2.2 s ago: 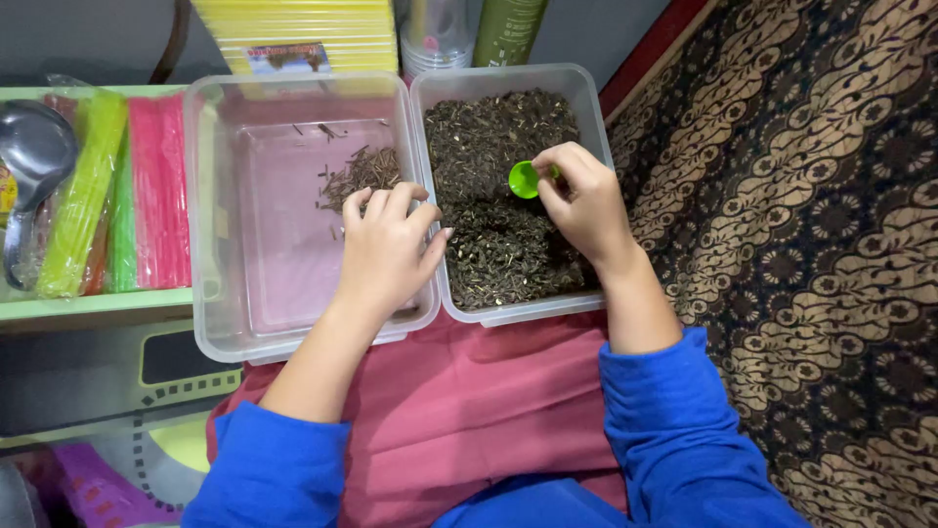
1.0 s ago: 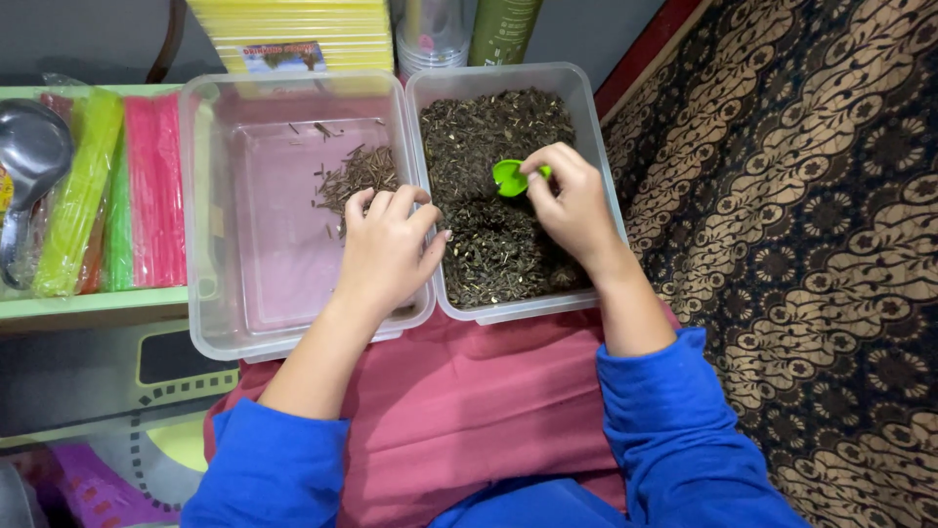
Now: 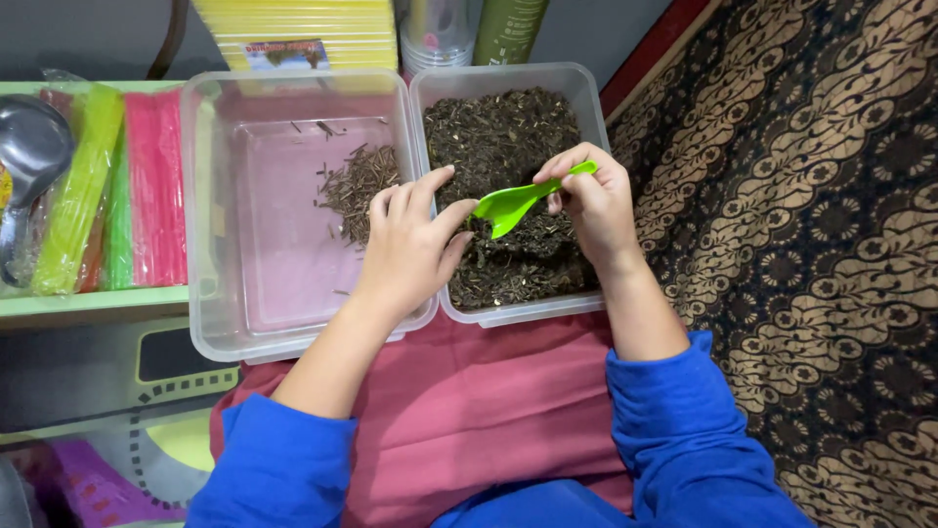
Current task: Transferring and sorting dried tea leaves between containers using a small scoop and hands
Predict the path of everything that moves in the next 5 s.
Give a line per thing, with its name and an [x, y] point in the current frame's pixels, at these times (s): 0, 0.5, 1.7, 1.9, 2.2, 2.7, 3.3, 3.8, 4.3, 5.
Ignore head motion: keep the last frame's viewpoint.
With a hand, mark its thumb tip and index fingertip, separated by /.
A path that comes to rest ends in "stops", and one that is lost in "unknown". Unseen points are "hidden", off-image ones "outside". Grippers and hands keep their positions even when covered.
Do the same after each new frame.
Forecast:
small green plastic scoop: [523, 198] [520, 199] [523, 196] [518, 198] [511, 205] [524, 205] [532, 198] [505, 166] [544, 140] [512, 169]
left hand: [464, 237]/[468, 207] [465, 241]/[468, 231] [477, 248]/[480, 229] [478, 249]/[480, 233] [478, 253]/[479, 232] [489, 251]/[489, 243] [457, 215]/[460, 210] [409, 232]/[410, 185] [415, 241]/[442, 195] [415, 241]/[444, 208]
right hand: [562, 177]/[559, 175] [555, 180]/[551, 177] [562, 175]/[559, 174] [558, 178]/[554, 177] [551, 181]/[548, 182] [562, 184]/[560, 182] [575, 177]/[572, 174] [530, 180]/[514, 175] [574, 151]/[555, 145] [525, 191]/[512, 187]

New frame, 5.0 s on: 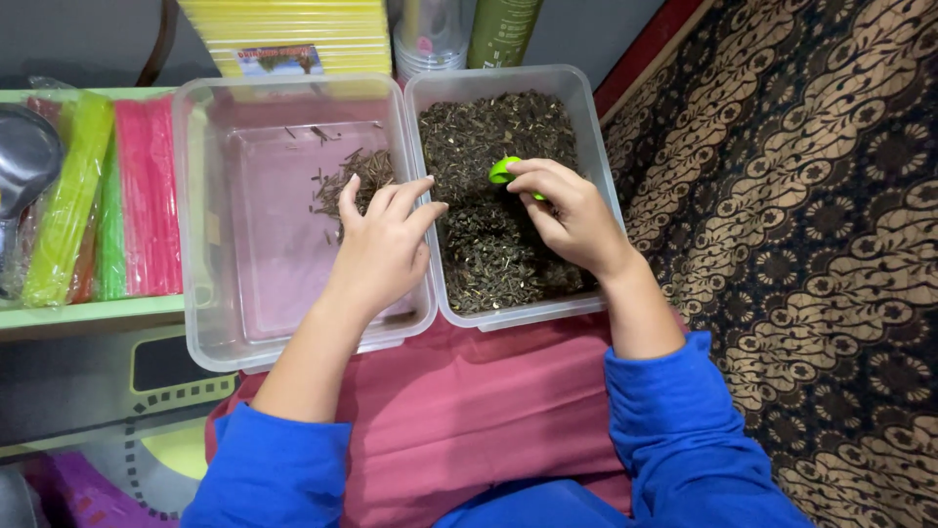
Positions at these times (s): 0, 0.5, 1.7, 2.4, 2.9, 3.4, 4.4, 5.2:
small green plastic scoop: [507, 172] [523, 180] [510, 215] [520, 218] [524, 213] [525, 208] [472, 235] [478, 245]
left hand: [411, 244]/[439, 211] [411, 244]/[441, 218] [464, 236]/[452, 237] [467, 234]/[460, 241] [467, 231]/[460, 236] [465, 229]/[460, 234] [443, 221]/[452, 202] [445, 224]/[451, 211]
right hand: [521, 193]/[508, 189] [544, 169]/[528, 167] [547, 190]/[535, 198] [552, 195]/[540, 205] [561, 182]/[544, 191] [569, 176]/[553, 184] [494, 233]/[484, 238] [498, 228]/[486, 224]

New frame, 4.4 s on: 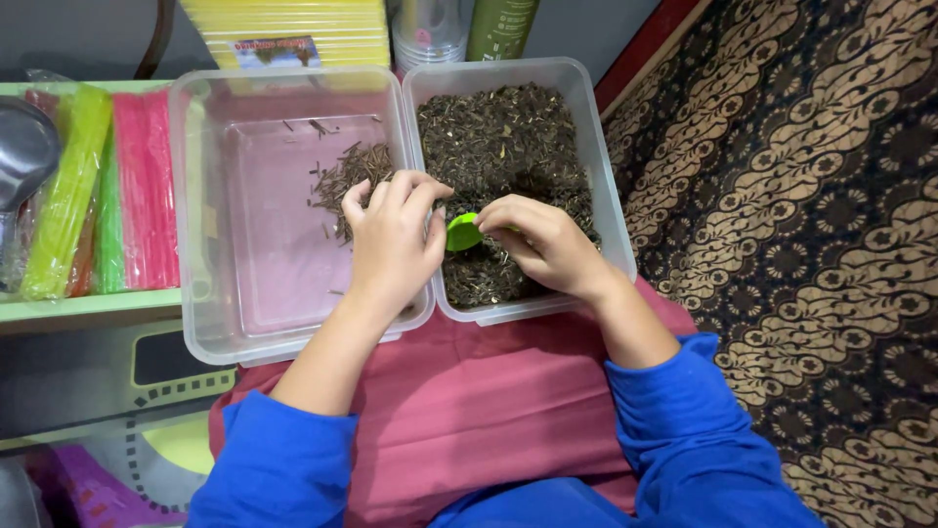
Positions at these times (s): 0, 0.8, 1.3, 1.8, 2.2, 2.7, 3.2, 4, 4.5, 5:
small green plastic scoop: [467, 230] [473, 240] [471, 244] [474, 253] [474, 250] [486, 238] [510, 211] [470, 253] [488, 249] [484, 214]
left hand: [438, 216]/[448, 198] [441, 219]/[447, 207] [441, 222]/[446, 210] [440, 223]/[445, 211] [439, 223]/[444, 209] [442, 228]/[445, 213] [460, 237]/[435, 251] [397, 233]/[387, 222] [403, 228]/[392, 220] [420, 227]/[410, 219]
right hand: [490, 229]/[479, 234] [494, 223]/[481, 220] [491, 233]/[477, 231] [490, 235]/[478, 234] [484, 219]/[475, 215] [501, 202]/[493, 196] [543, 194]/[537, 192] [491, 268]/[475, 275] [491, 221]/[482, 214] [514, 200]/[496, 199]

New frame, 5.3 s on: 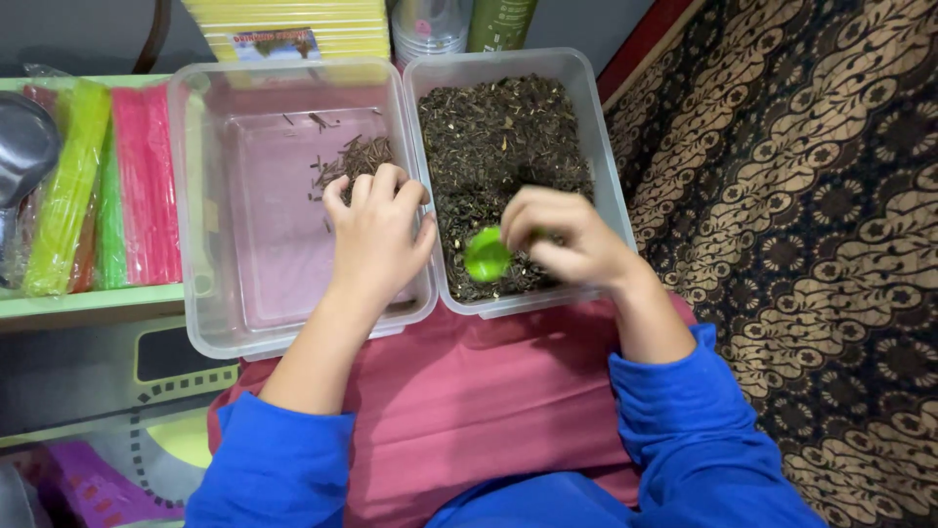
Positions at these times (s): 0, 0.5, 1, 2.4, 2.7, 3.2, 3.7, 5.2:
small green plastic scoop: [491, 251] [489, 215] [530, 125] [536, 169] [530, 177] [517, 165] [497, 133] [520, 159]
left hand: [427, 220]/[417, 209] [433, 223]/[427, 204] [441, 230]/[438, 207] [441, 224]/[437, 205] [447, 225]/[448, 205] [450, 228]/[451, 209] [452, 233]/[453, 212] [457, 241]/[455, 214]
right hand: [527, 244]/[512, 256] [517, 217]/[505, 224] [558, 146]/[541, 146] [553, 145]/[551, 132] [545, 153]/[545, 140] [534, 159]/[527, 155] [508, 186]/[493, 153] [532, 167]/[520, 143]

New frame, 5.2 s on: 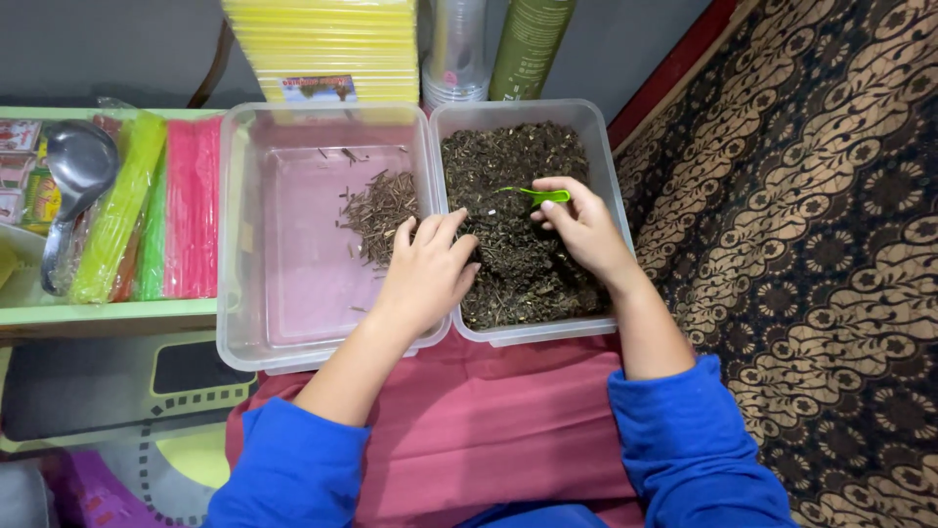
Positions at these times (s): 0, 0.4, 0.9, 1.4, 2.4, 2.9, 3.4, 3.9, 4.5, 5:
small green plastic scoop: [535, 197] [544, 202] [555, 194] [533, 215] [531, 222] [531, 224] [530, 224] [531, 222] [530, 221] [533, 172]
left hand: [473, 270]/[472, 245] [474, 269]/[477, 241] [478, 246]/[478, 221] [483, 258]/[491, 224] [480, 261]/[484, 249] [481, 262]/[475, 258] [481, 267]/[484, 262] [487, 265]/[493, 262] [490, 263]/[492, 255] [424, 200]/[420, 181]
right hand: [546, 205]/[535, 182] [562, 187]/[548, 185] [596, 172]/[581, 172] [555, 199]/[543, 197] [546, 205]/[536, 203] [544, 206]/[534, 205] [546, 206]/[536, 205] [548, 206]/[538, 204] [545, 207]/[539, 201] [551, 195]/[537, 193]

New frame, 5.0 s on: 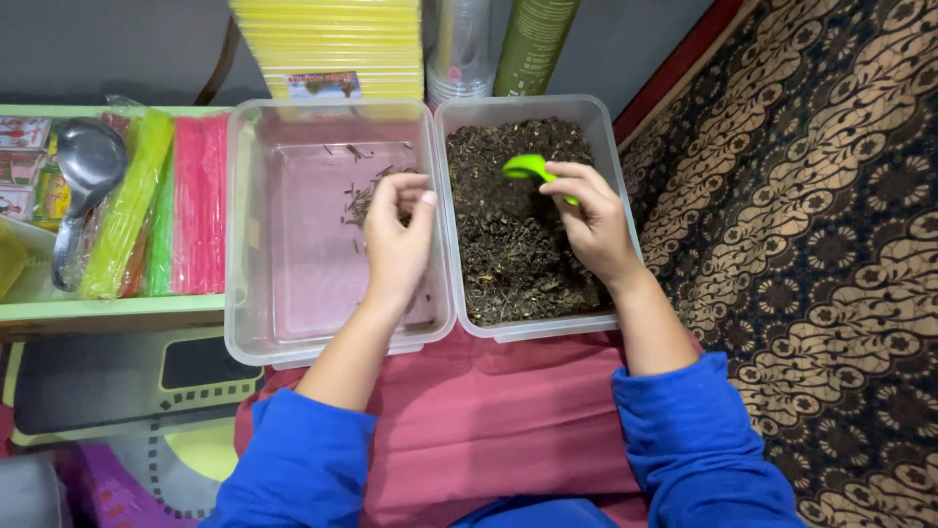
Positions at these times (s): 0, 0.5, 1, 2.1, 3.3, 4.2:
small green plastic scoop: [536, 169] [580, 139] [566, 161] [577, 190] [569, 151] [542, 230]
left hand: [428, 197]/[424, 178] [429, 203]/[415, 185] [436, 207]/[424, 188] [448, 212]/[444, 196] [475, 242]/[479, 228] [478, 253]/[483, 240]
right hand: [555, 192]/[541, 190] [604, 158]/[598, 140] [569, 172]/[564, 166] [610, 150]/[591, 169] [593, 166]/[582, 158] [554, 210]/[540, 208]

